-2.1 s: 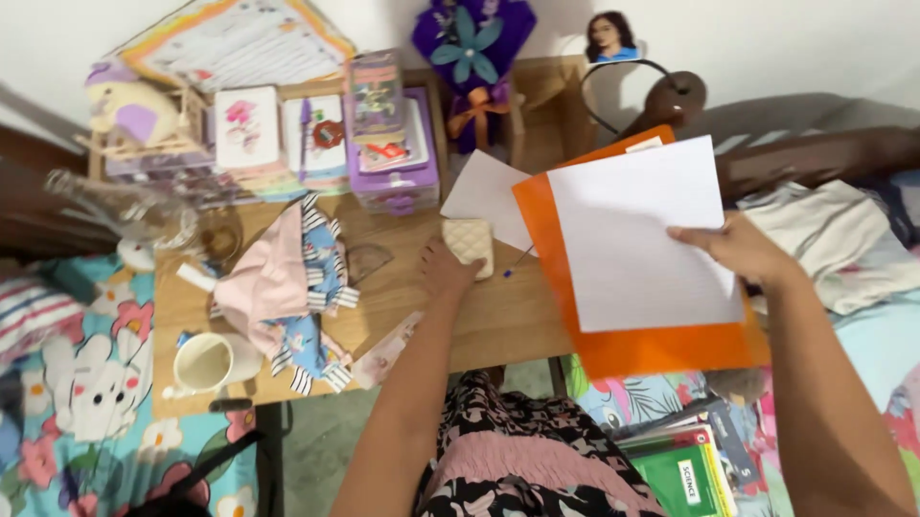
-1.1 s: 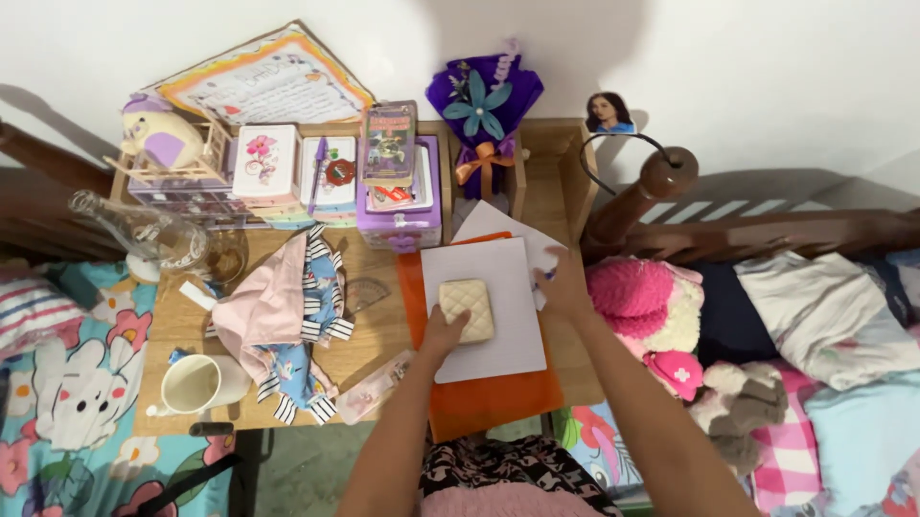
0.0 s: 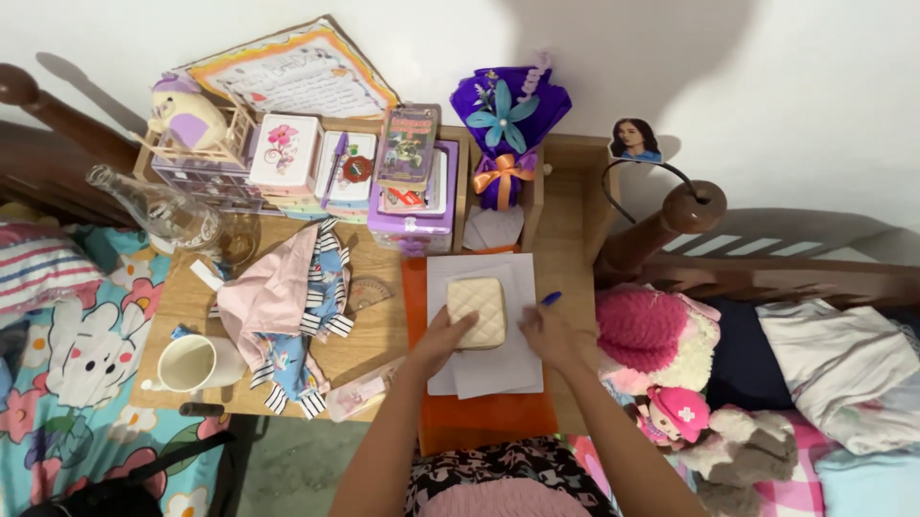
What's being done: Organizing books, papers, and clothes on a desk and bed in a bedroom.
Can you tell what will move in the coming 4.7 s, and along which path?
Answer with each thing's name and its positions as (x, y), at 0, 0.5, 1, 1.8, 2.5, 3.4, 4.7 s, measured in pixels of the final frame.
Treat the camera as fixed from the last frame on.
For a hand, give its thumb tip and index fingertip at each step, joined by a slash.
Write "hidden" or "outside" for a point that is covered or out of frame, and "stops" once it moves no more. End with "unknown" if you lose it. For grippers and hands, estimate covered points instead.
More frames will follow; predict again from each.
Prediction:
folded white paper scrap: (493, 230) (483, 223) (496, 217) (502, 311) (543, 269) (543, 269) (547, 281)
blue ballpoint pen: (551, 300) (551, 300) (551, 300) (551, 300) (569, 295) (397, 307) (398, 323)
translucent pink pencil case: (365, 389) (365, 389) (365, 389) (365, 389) (420, 363) (375, 325) (378, 323)
left hand: (472, 312)/(472, 303) (464, 319)/(450, 312) (467, 316)/(454, 309) (448, 315)/(441, 294) (428, 376)/(421, 343) (390, 302)/(375, 272) (472, 358)/(457, 304)
right hand: (522, 324)/(527, 311) (457, 254)/(487, 216) (485, 233)/(494, 210) (501, 348)/(509, 316) (558, 297)/(569, 309) (410, 334)/(416, 305) (532, 305)/(567, 281)

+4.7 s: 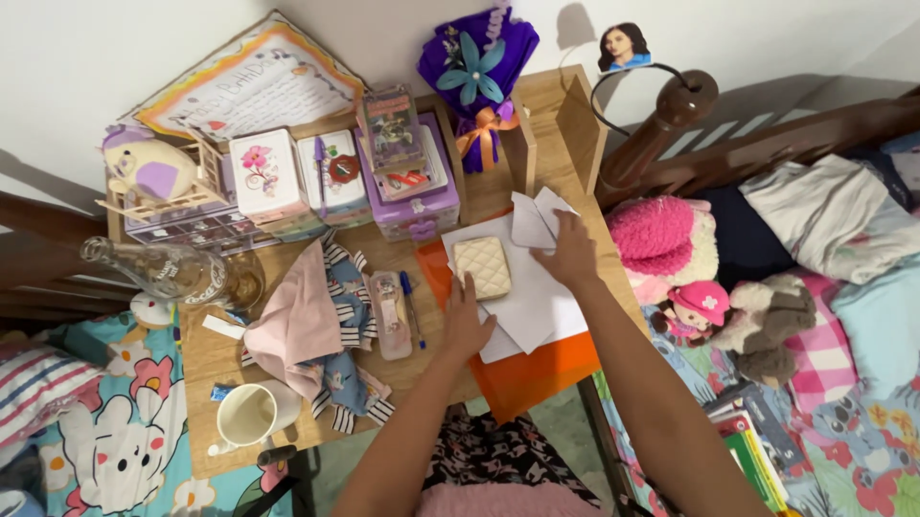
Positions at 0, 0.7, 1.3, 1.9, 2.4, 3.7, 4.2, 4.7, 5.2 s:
orange folder with white lined paper: (515, 309) (515, 309) (515, 309) (514, 324) (513, 329) outside (721, 500) (728, 447) (728, 447)
small white paper sheet: (529, 299) (529, 299) (529, 299) (529, 299) (534, 325) outside (768, 509) hidden hidden
cream quilted wallet: (482, 269) (485, 266) (487, 264) (489, 271) (501, 273) (793, 479) (810, 480) (810, 480) hidden
folded white paper scrap: (540, 220) (523, 230) (339, 276) (333, 293) (333, 293) (333, 293) (333, 293) (333, 293) (344, 303)
left hand: (494, 318)/(463, 272) (492, 299)/(467, 268) (348, 283)/(295, 274) (483, 293)/(436, 288) (484, 289)/(469, 287) (780, 477)/(766, 458) (702, 436)/(691, 406) (480, 361)/(471, 344) (386, 358)/(360, 335)
right hand: (534, 248)/(559, 214) (538, 245)/(539, 242) (475, 276)/(480, 257) (554, 300)/(579, 295) (552, 344)/(602, 329) outside outside (580, 358)/(577, 350) (475, 308)/(475, 302)

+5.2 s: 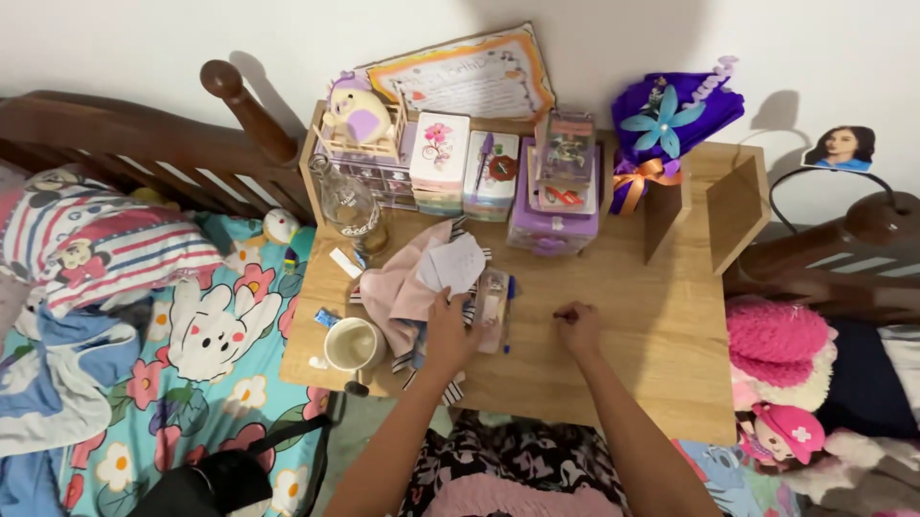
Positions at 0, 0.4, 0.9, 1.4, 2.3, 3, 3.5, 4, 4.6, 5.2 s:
folded white paper scrap: (453, 264) (455, 266) (448, 259) (468, 272) (358, 289) stops
blue ballpoint pen: (509, 310) (509, 310) (509, 310) (509, 310) (528, 291) (558, 310) (577, 322) (573, 320) (507, 169) (491, 170)
translucent pink pencil case: (492, 310) (492, 310) (492, 310) (492, 310) (506, 308) (568, 301) (639, 293) (644, 282) stops
blue unicorn cloth with pink backing: (410, 299) (410, 299) (410, 299) (410, 299) (410, 299) (439, 305) (426, 299) stops
left hand: (478, 324)/(465, 295) (478, 304)/(469, 282) (385, 267)/(393, 264) (365, 264)/(378, 277) (421, 279)/(395, 258) (445, 287)/(437, 264) (503, 302)/(498, 271) (497, 299)/(492, 269) (501, 305)/(501, 267) (493, 306)/(499, 265)
right hand: (560, 318)/(562, 313) (554, 308)/(559, 305) (431, 274)/(438, 247) (453, 294)/(440, 262) (490, 319)/(531, 284) (559, 324)/(589, 296) (622, 293)/(662, 286) (569, 327)/(585, 327) (497, 180)/(503, 166) (643, 296)/(670, 275)

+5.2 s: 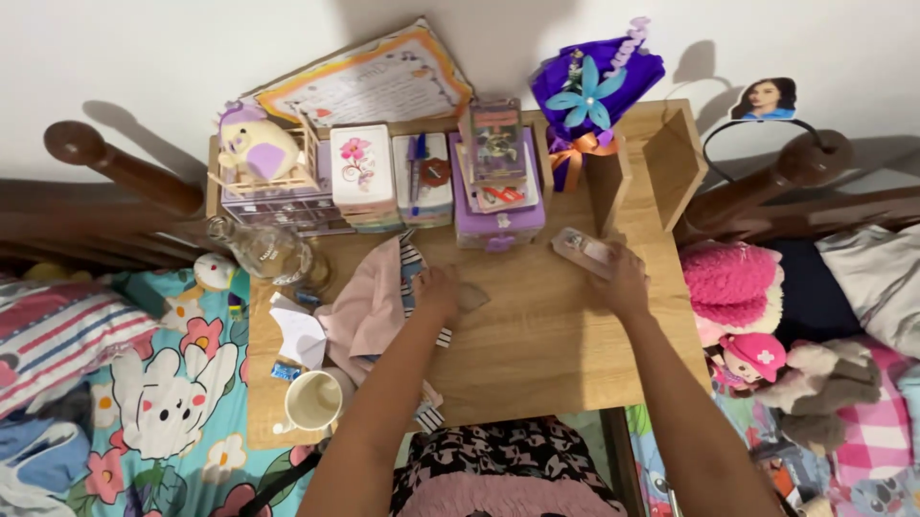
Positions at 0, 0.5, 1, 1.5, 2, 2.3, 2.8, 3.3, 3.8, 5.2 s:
translucent pink pencil case: (589, 254) (592, 286) (613, 282) (617, 281) (653, 247) (642, 220) (625, 182) stops
clear plastic protractor: (471, 296) (472, 292) (535, 307) (534, 309) (586, 276) (605, 268) (635, 255) (618, 242) stops
blue unicorn cloth with pink backing: (371, 319) (371, 319) (371, 319) (371, 319) (371, 319) (371, 319) (371, 319) (377, 326) (417, 337) (531, 304)
left hand: (450, 315)/(446, 270) (458, 306)/(449, 273) (533, 327)/(515, 291) (532, 325)/(512, 289) (594, 278)/(588, 263) (623, 246)/(618, 233) (631, 259)/(629, 231) (391, 332)/(367, 309) (419, 329)/(381, 299) (405, 275)/(412, 263)
right hand: (595, 273)/(617, 246) (591, 312)/(614, 293) (612, 309)/(632, 282) (616, 307)/(636, 279) (646, 269)/(656, 263) (648, 224)/(639, 229) (647, 254)/(641, 247) (455, 318)/(457, 305) (432, 292)/(417, 263) (655, 319)/(640, 311)

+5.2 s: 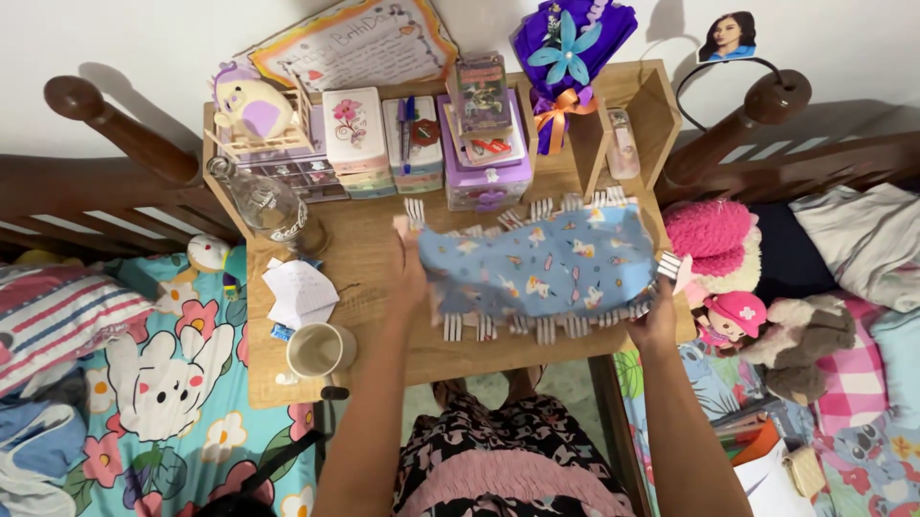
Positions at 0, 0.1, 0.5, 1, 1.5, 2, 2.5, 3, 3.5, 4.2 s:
blue unicorn cloth with pink backing: (535, 266) (523, 269) (515, 294) (501, 288) (496, 292) (493, 290) (495, 278) (494, 283) (492, 283) (498, 267)
left hand: (411, 237)/(416, 228) (398, 232)/(394, 231) (462, 305)/(429, 275) (451, 295)/(414, 260) (475, 293)/(434, 241) (475, 296)/(422, 242) (474, 296)/(409, 249) (469, 319)/(403, 273) (469, 321)/(403, 276) (313, 282)/(306, 274)
right hand: (656, 275)/(641, 269) (643, 283)/(636, 281) (580, 282)/(597, 250) (543, 285)/(572, 250) (507, 265)/(522, 224) (503, 272)/(520, 227) (508, 288)/(525, 238) (515, 304)/(533, 257) (516, 303)/(532, 256) (385, 304)/(379, 293)

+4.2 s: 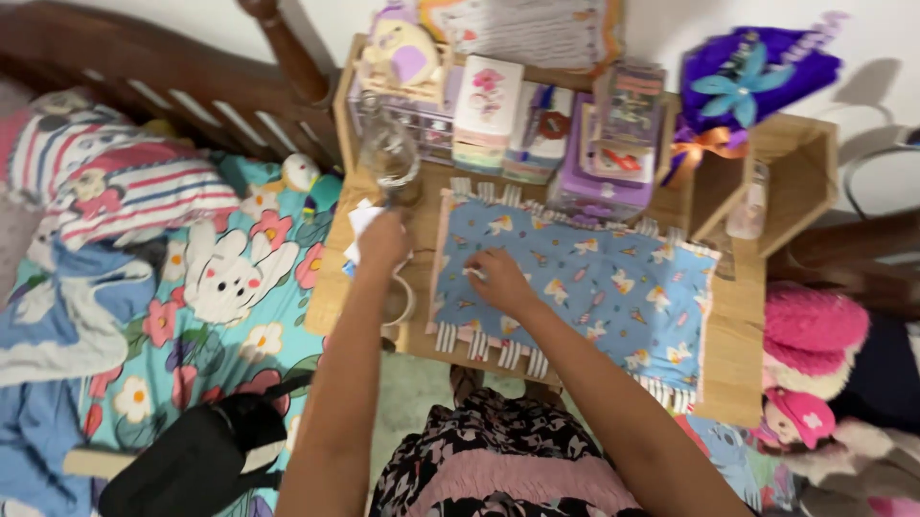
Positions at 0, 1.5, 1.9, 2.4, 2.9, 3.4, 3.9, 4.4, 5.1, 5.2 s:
orange folder with white lined paper: outside outside outside outside outside outside outside outside (683, 403) (664, 364)
small white paper sheet: hidden hidden hidden outside outside outside outside outside (688, 368) (658, 332)
left hand: (410, 232)/(404, 222) (382, 254)/(361, 239) (355, 236)/(344, 226) (752, 314)/(757, 296) outside outside/(749, 516) outside outside (571, 302)/(593, 335) (583, 326)/(570, 314)
right hand: (471, 277)/(470, 265) (375, 224)/(372, 220) (444, 246)/(437, 238) (766, 388)/(766, 381) outside outside outside outside (766, 385)/(739, 352) (735, 340)/(712, 312)

